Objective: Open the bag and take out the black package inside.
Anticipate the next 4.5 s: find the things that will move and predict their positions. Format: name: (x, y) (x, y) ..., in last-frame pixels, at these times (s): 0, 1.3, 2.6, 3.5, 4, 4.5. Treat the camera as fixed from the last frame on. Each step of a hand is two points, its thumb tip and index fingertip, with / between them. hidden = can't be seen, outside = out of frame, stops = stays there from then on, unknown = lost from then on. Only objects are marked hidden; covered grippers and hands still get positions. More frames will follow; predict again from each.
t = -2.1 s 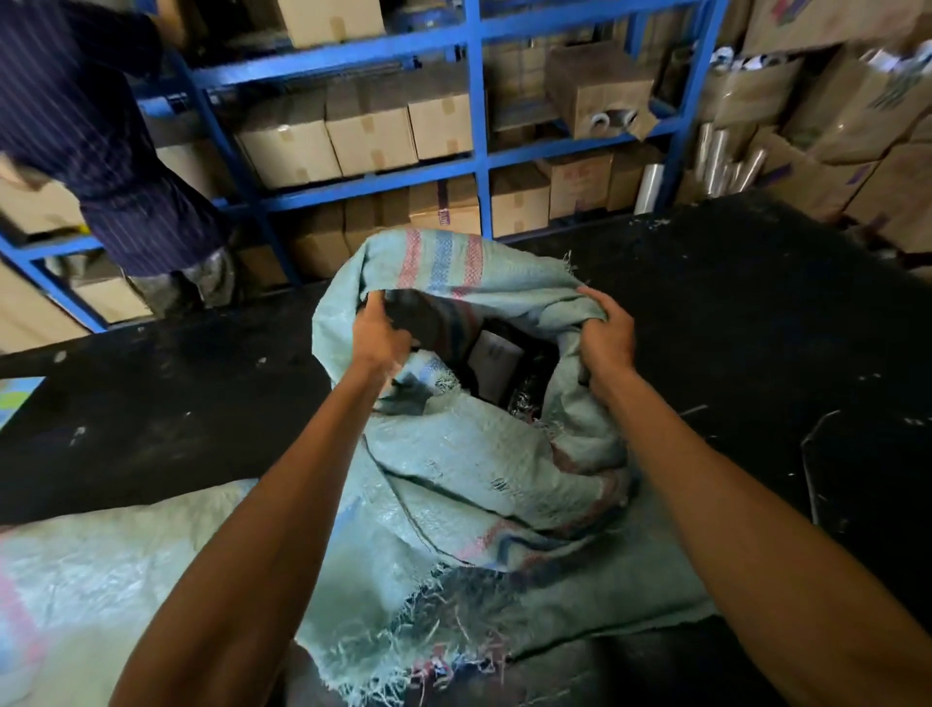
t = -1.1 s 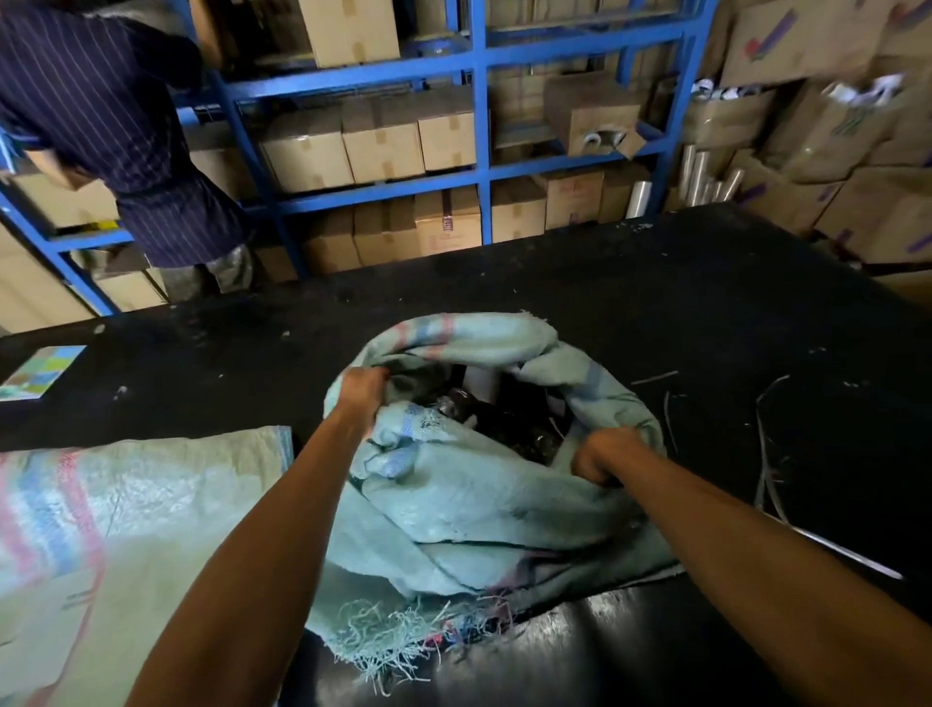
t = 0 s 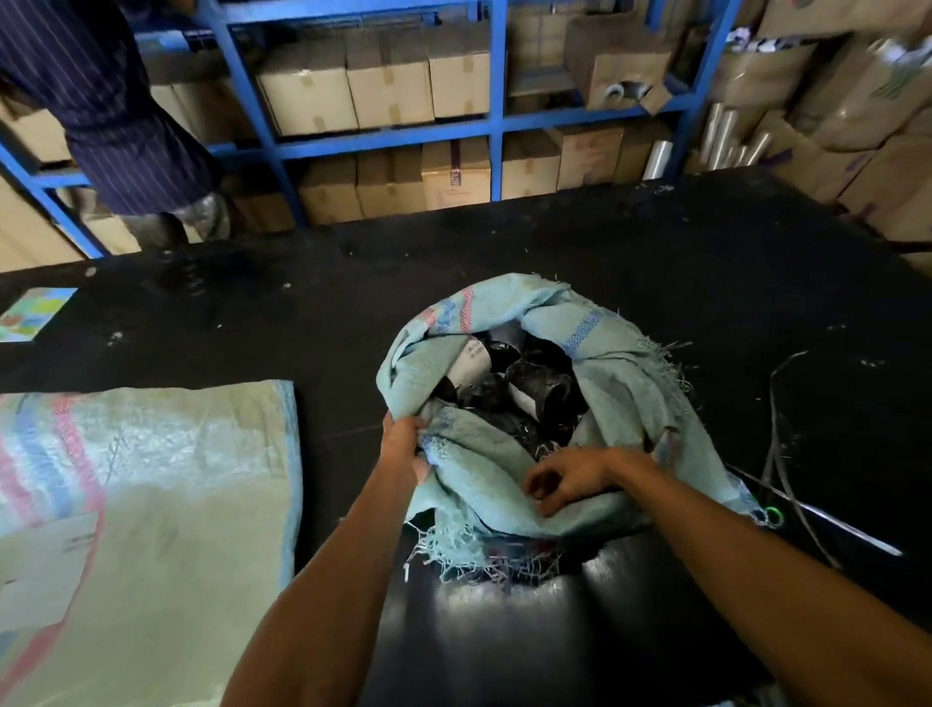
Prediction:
frayed green woven sack: (539, 430) (551, 409) (576, 413) stops
small black wrapped package: (485, 394) (485, 394) (541, 375) (406, 298) (335, 441) (329, 415)
black package with white label: (536, 391) (536, 391) (587, 353) (533, 322) (320, 353) (350, 394)
left hand: (427, 429)/(418, 405) (510, 463)/(498, 456) (539, 407)/(513, 388) (392, 306)/(417, 295) (340, 420)/(339, 419) (334, 416)/(336, 395)
right hand: (540, 513)/(523, 493) (600, 434)/(611, 421) (569, 385)/(579, 356) (525, 324)/(548, 300) (322, 338)/(347, 339) (368, 407)/(383, 375)

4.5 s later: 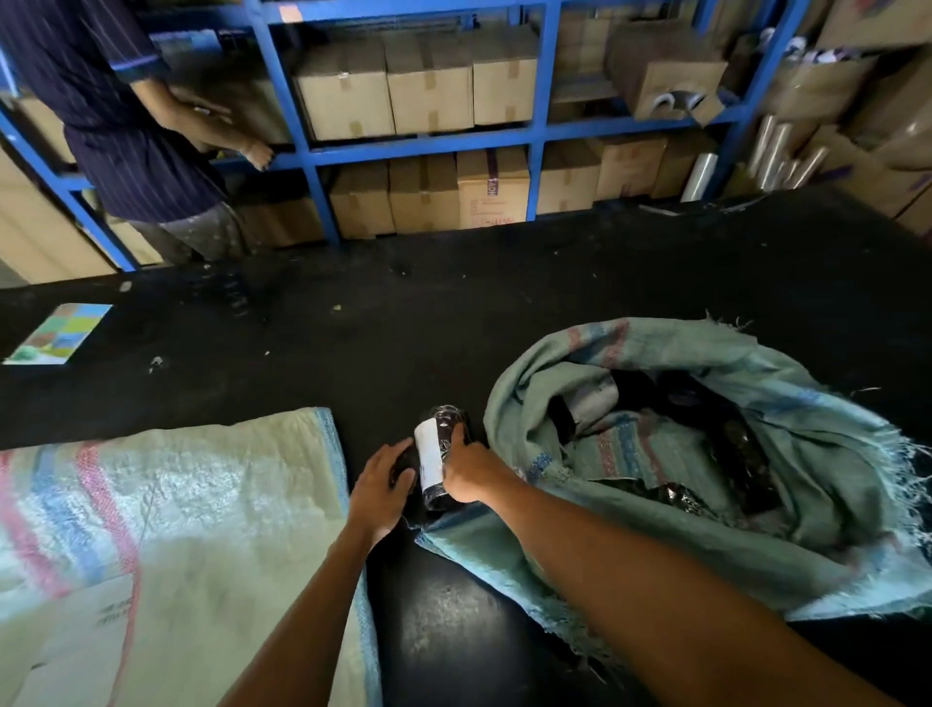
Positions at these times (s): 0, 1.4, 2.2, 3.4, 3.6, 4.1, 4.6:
black package with white label: (440, 456) (461, 447) stops
black package with white label: hidden (627, 533) (468, 509) (368, 557) stops
small black wrapped package: hidden (652, 520) (538, 399) (468, 536) stops
black package with white label: (585, 405) (585, 405) (585, 405) (585, 405) (607, 395) (606, 408) (580, 426)
black package with white label: hidden hidden hidden hidden hidden (722, 417) (672, 404)
left hand: (411, 473)/(408, 445) (634, 560)/(611, 493) (458, 457)/(462, 472) (665, 445)/(684, 453) (650, 424)/(627, 403) (645, 431)/(619, 374) (585, 417)/(546, 369)
right hand: (452, 466)/(464, 425) (665, 537)/(665, 512) (557, 393)/(548, 385) (685, 442)/(680, 434) (713, 440)/(720, 407) (712, 442)/(713, 412) (646, 386)/(672, 337)

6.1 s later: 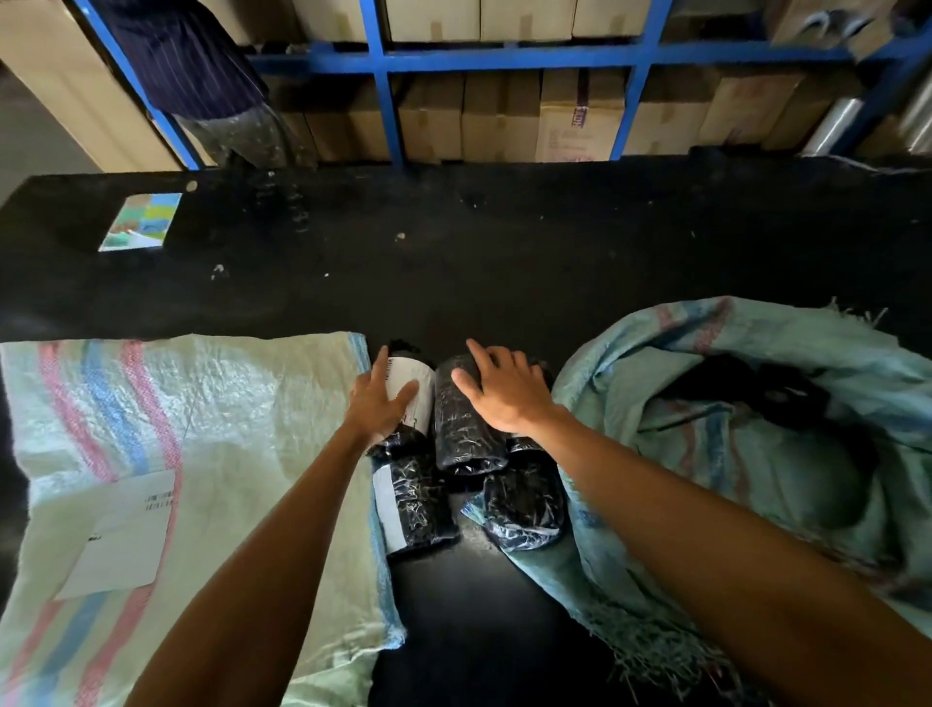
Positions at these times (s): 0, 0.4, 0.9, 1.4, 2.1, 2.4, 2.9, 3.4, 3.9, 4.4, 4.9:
frayed green woven sack: (750, 466) (750, 466) (750, 466) (750, 466) (750, 466) (750, 466) (750, 466) (750, 466) (750, 466) (773, 469) (759, 455)
black package with white label: hidden hidden (752, 391) (760, 381) (749, 355) (799, 367) (490, 657) (431, 599) (422, 591) stops
black package with white label: hidden hidden (811, 403) (824, 397) (797, 383) (853, 403) (605, 610) (512, 621) (519, 613) stops
left hand: (416, 382)/(384, 348) (381, 419)/(363, 412) (767, 585)/(782, 548) (784, 415)/(782, 426) (787, 367)/(721, 340) (834, 348)/(812, 369) outside/(456, 591) (441, 636)/(433, 585) (810, 561)/(810, 523) (910, 582)/(865, 527) (880, 542)/(909, 470)
right hand: (458, 370)/(472, 342) (681, 344)/(670, 346) (894, 513)/(917, 467) (855, 440)/(874, 380) (792, 385)/(809, 358) (876, 374)/(833, 390) (628, 655)/(599, 538) (521, 645)/(530, 571) (825, 492)/(801, 465) outside outside/(928, 459)

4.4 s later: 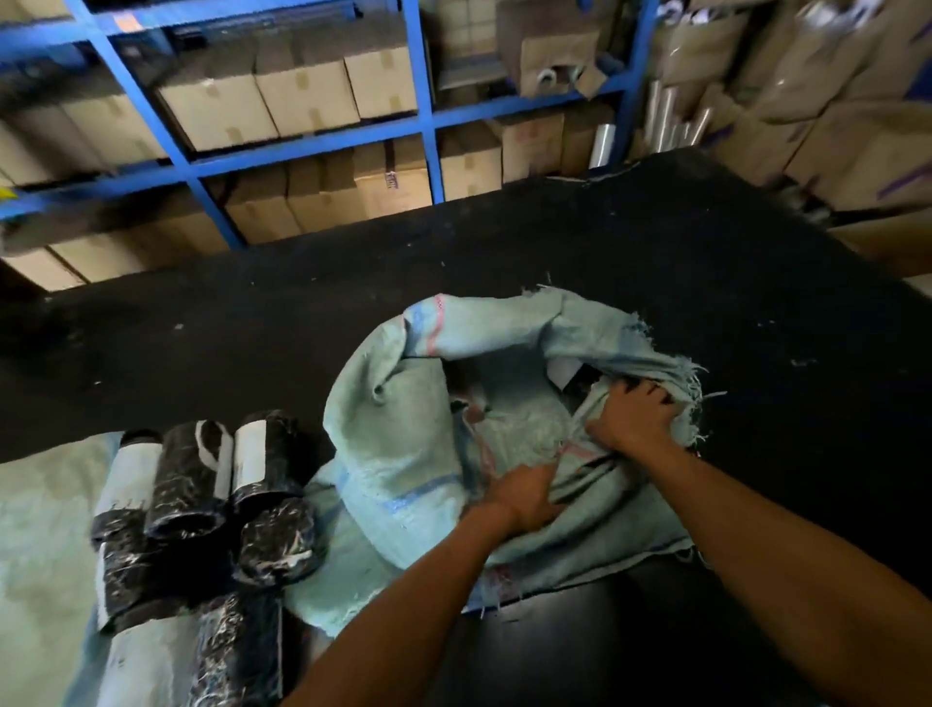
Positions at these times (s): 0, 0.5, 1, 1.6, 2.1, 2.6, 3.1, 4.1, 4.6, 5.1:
frayed green woven sack: (502, 445) (486, 437) (498, 442) (513, 429) stops
small black wrapped package: hidden hidden hidden hidden (504, 425) (244, 500) (210, 560) (194, 565) stops
black package with white label: (571, 376) (571, 376) (544, 402) (553, 403) (550, 403) (487, 429) (421, 340) (328, 479) stops
left hand: (570, 508)/(557, 472) (551, 482)/(559, 416) (538, 538)/(555, 457) (529, 454)/(512, 435) (514, 448)/(486, 415) (244, 495)/(228, 490) (204, 565)/(176, 544) (251, 452)/(265, 440) (459, 406)/(450, 388) (452, 403)/(439, 373)
right hand: (586, 423)/(627, 386) (593, 408)/(597, 401) (532, 422)/(558, 370) (527, 420)/(575, 381) (530, 426)/(567, 381) (480, 471)/(492, 395) (379, 389)/(419, 334) (345, 470)/(346, 495) (508, 362)/(527, 347) (547, 347)/(569, 333)

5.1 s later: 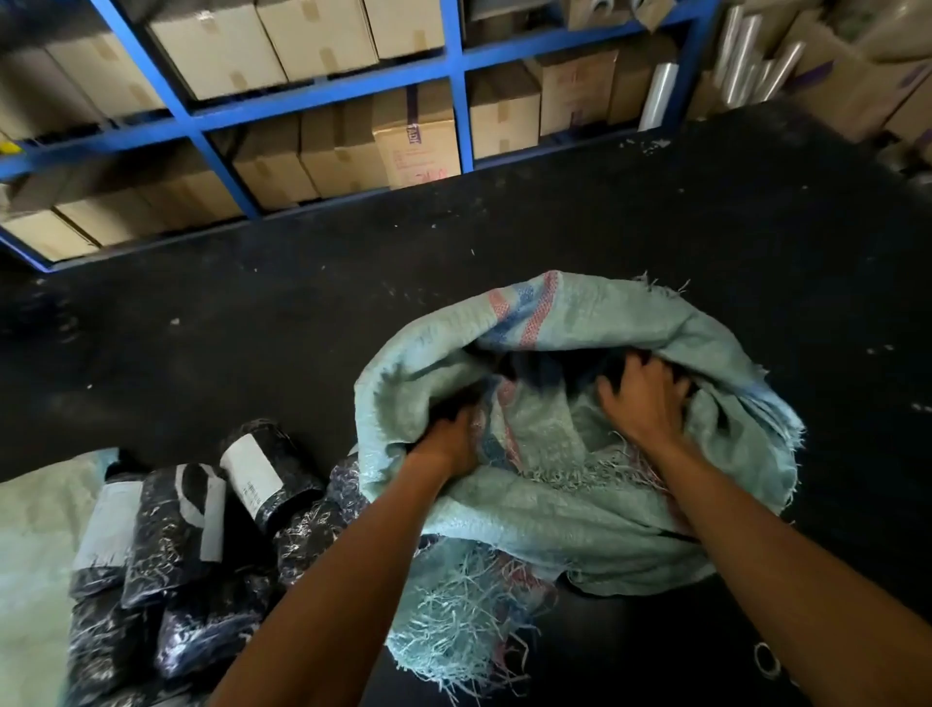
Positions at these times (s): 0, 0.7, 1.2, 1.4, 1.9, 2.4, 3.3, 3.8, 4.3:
frayed green woven sack: (568, 445) (568, 445) (564, 506) (560, 494) (545, 494) (545, 475) (573, 423) stops
black package with white label: hidden (584, 397) (562, 518) (570, 547) (530, 507) (500, 492) (546, 515) (365, 606) outside
small black wrapped package: hidden hidden hidden hidden hidden (599, 507) (617, 497) (506, 578) outside
left hand: (482, 444)/(467, 402) (467, 427)/(453, 408) (499, 494)/(479, 450) (630, 556)/(636, 490) (606, 566)/(595, 515) (557, 534)/(558, 469) (540, 502)/(554, 486) (335, 622)/(365, 580) outside
right hand: (602, 381)/(630, 362) (567, 362)/(584, 379) (612, 485)/(620, 505) (663, 521)/(674, 491) (707, 538)/(708, 505) (667, 501)/(653, 476) (624, 516)/(624, 469) (500, 569)/(507, 521) outside

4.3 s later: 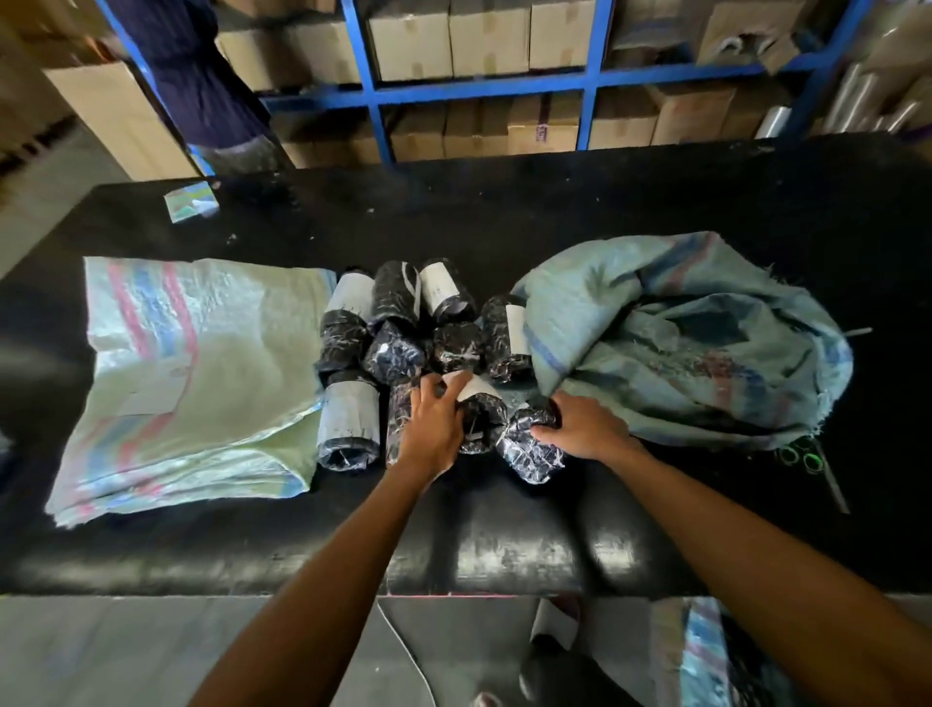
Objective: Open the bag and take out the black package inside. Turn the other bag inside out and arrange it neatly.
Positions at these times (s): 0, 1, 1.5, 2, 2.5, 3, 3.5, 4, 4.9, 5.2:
pale striped woven sack: (197, 382) (197, 382) (199, 389) (188, 362) (74, 104) (170, 286) (97, 251) (132, 253) (133, 299) (185, 371)
small black wrapped package: (530, 442) (520, 398) (520, 398) (520, 398) hidden hidden hidden hidden hidden hidden
left hand: (457, 410)/(468, 373) (346, 362)/(328, 336) (193, 371)/(203, 367) (111, 260)/(132, 247) outside (53, 265)/(65, 256) outside outside (59, 319)/(92, 330) (110, 490)/(124, 477)
right hand: (525, 433)/(547, 408) (414, 322)/(412, 324) (283, 395)/(300, 384) (231, 313)/(236, 321) (48, 35)/(73, 37) (112, 346)/(114, 308) (1, 183)/(36, 189) (98, 262)/(129, 257) (146, 337)/(167, 319) (220, 439)/(248, 430)

